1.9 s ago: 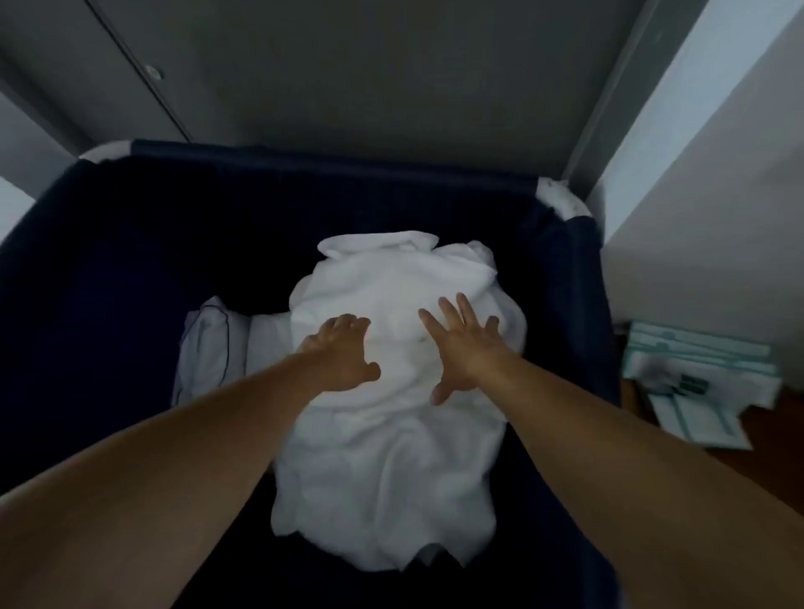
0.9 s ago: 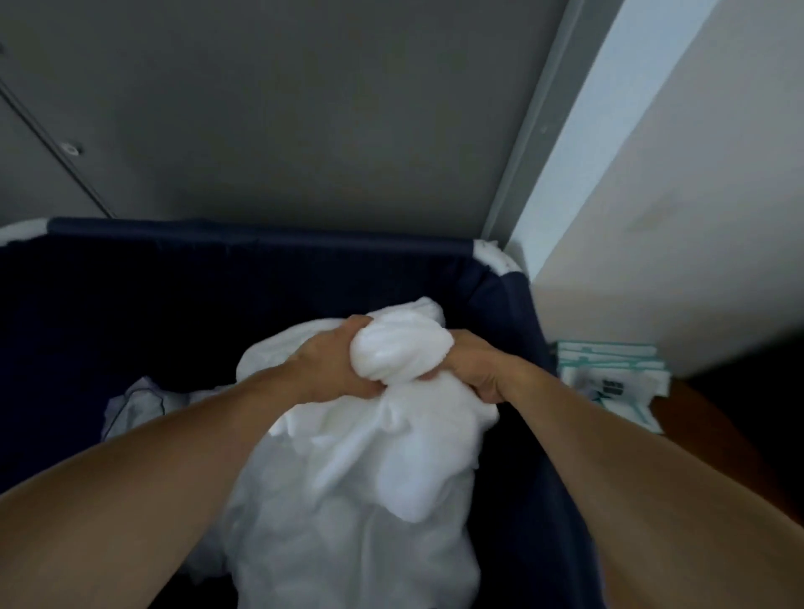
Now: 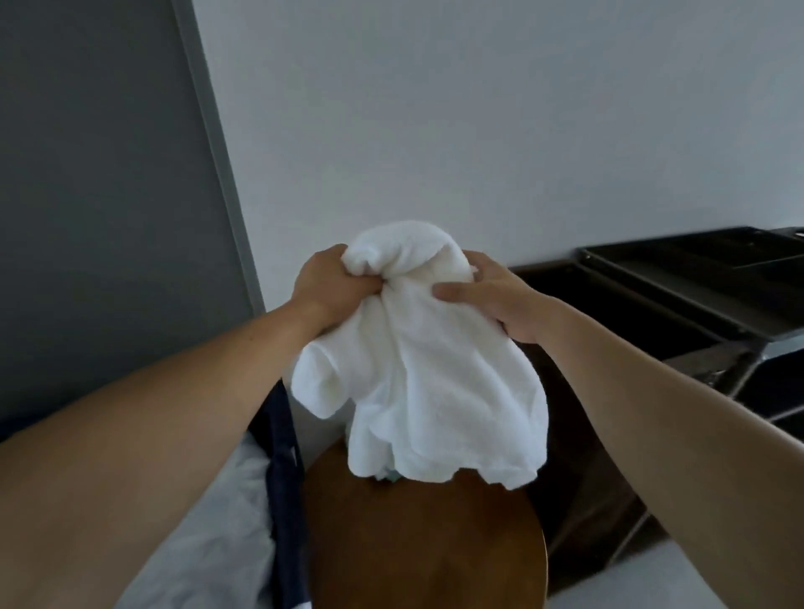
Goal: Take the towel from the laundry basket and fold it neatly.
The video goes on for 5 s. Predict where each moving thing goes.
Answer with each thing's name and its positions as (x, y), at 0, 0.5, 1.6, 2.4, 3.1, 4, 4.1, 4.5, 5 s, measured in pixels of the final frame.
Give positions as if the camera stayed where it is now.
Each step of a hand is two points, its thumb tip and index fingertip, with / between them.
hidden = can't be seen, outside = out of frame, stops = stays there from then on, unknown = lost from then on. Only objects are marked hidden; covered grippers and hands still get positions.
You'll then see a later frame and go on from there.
white towel: (425, 364) (473, 469) (495, 477) (513, 529) (497, 543) (493, 547) (509, 535) (506, 522) (494, 543)
left hand: (383, 278)/(367, 262) (461, 465)/(449, 428) (482, 415)/(473, 398) (481, 424)/(475, 425) (486, 529)/(471, 515) (512, 556)/(480, 526) (526, 536)/(495, 499) (451, 474)/(445, 461) (479, 517)/(475, 521)
right hand: (431, 293)/(446, 262) (477, 399)/(482, 396) (477, 406)/(476, 387) (479, 358)/(480, 362) (510, 546)/(503, 506) (500, 525)/(503, 526) (484, 481)/(487, 480) (487, 436)/(484, 423) (542, 586)/(548, 551)

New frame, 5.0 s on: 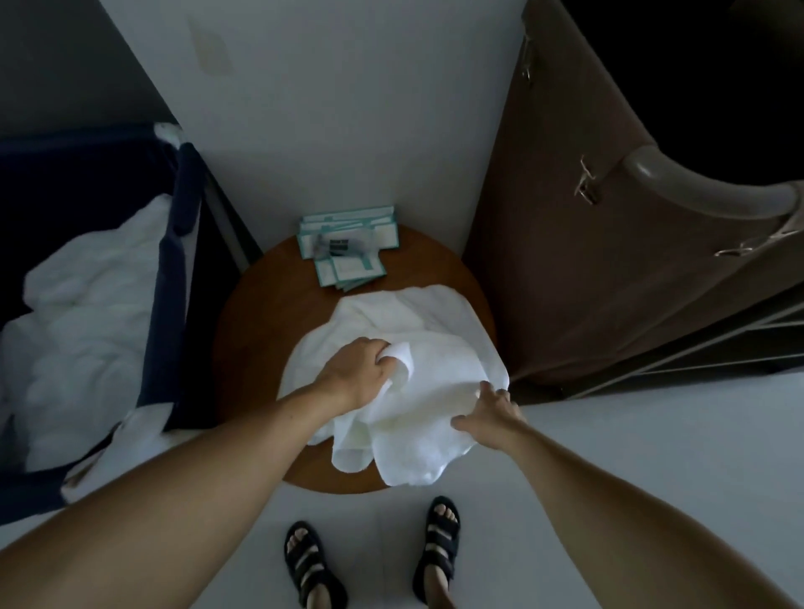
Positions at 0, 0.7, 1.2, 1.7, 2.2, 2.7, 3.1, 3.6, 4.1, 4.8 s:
white towel: (402, 383) (403, 390) (345, 405) (129, 352) hidden outside hidden hidden hidden hidden
left hand: (390, 355)/(390, 356) (374, 279)/(369, 298) (299, 193)/(314, 217) outside outside outside outside outside outside outside
right hand: (454, 427)/(481, 393) (452, 333)/(445, 321) (369, 244)/(360, 223) outside outside outside unknown

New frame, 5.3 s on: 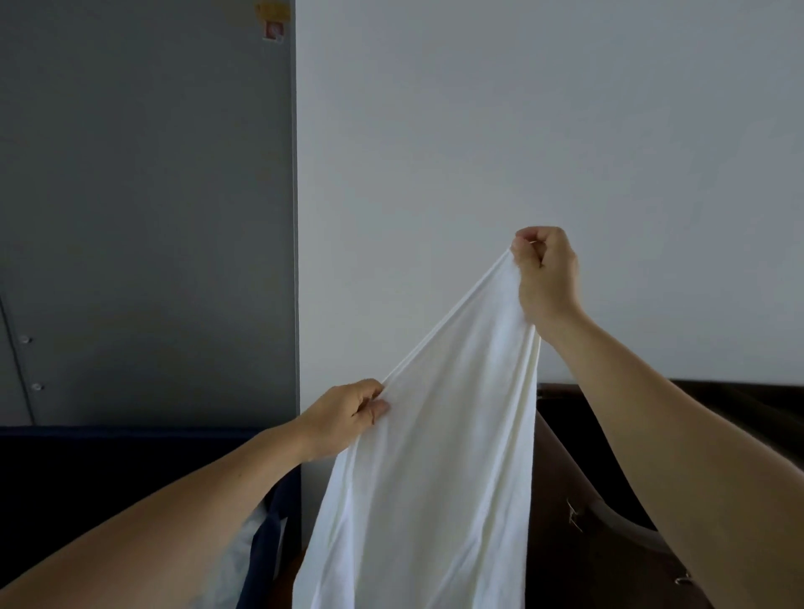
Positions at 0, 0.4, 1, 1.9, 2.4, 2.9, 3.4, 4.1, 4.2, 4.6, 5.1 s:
white towel: (440, 458) (454, 444) (445, 464) (435, 478) (453, 447) (468, 439) (440, 473) (444, 494) (443, 498) (449, 471) (459, 456)
left hand: (385, 400)/(381, 412) (386, 434)/(389, 447) (364, 423)/(369, 414) (457, 353)/(448, 362) (356, 416)/(342, 429) (322, 387)/(322, 403) (386, 313)/(383, 330) (477, 365)/(466, 376) (462, 361)/(453, 362) (447, 333)/(461, 325) (415, 273)/(425, 271)
right hand: (519, 239)/(518, 238) (517, 211)/(519, 207) (567, 228)/(573, 221) (457, 347)/(456, 356) (504, 279)/(498, 290) (551, 288)/(557, 295) (545, 309)/(543, 312) (472, 351)/(460, 363) (466, 342)/(454, 351) (483, 377)/(474, 326) (486, 431)/(482, 403)

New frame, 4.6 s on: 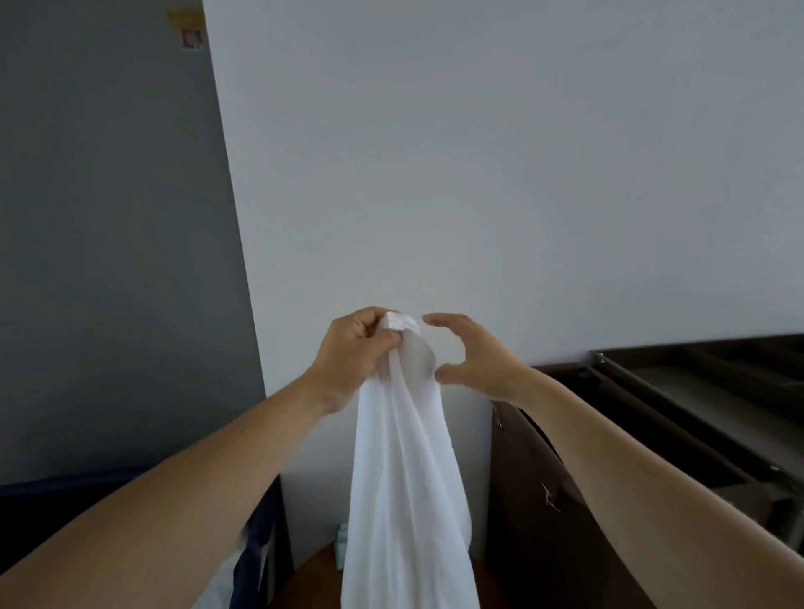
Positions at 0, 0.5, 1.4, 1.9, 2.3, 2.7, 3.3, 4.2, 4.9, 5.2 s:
white towel: (407, 477) (419, 460) (350, 448) (364, 433) (384, 449) (391, 458) (403, 427) outside outside outside
left hand: (393, 335)/(405, 325) (353, 278)/(364, 274) (254, 303)/(245, 307) (245, 269)/(243, 283) (236, 285)/(232, 302) (265, 310)/(269, 308) (260, 308)/(259, 307) outside outside outside
right hand: (436, 375)/(422, 323) (442, 430)/(438, 401) (448, 404)/(467, 394) (468, 333)/(499, 324) (470, 304)/(489, 297) (488, 308)/(502, 303) (485, 310)/(498, 303) outside outside outside

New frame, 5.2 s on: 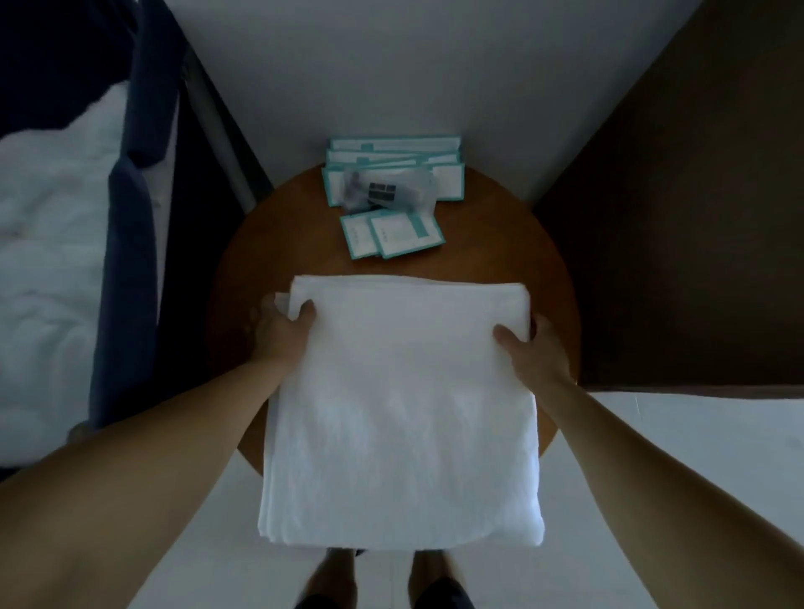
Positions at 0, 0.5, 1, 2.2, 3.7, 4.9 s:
white towel: (57, 182) (57, 182) (57, 182) (57, 182) (57, 182) outside
left hand: (311, 301)/(281, 299) (311, 325)/(288, 329) (352, 342)/(317, 286) (385, 396)/(371, 344) outside unknown
right hand: (491, 325)/(518, 320) (485, 322)/(507, 318) (454, 338)/(479, 289) (435, 442)/(442, 383) (123, 262)/(144, 196) unknown

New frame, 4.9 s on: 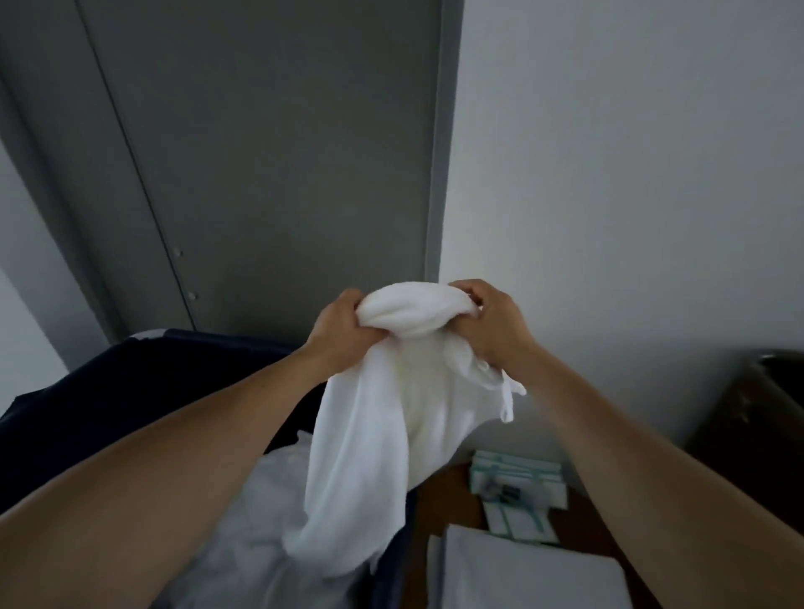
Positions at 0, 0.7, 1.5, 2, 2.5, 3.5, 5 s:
white towel: (389, 408) (620, 414) (721, 579) (702, 530) (730, 545) (791, 595) outside
left hand: (384, 328)/(364, 317) (607, 223)/(612, 211) (749, 451)/(734, 437) (755, 345)/(742, 354) outside/(803, 405) (706, 329)/(680, 336) (604, 564)/(604, 566)
right hand: (443, 317)/(443, 292) outside (742, 416)/(745, 412) outside outside outside (752, 449)/outside

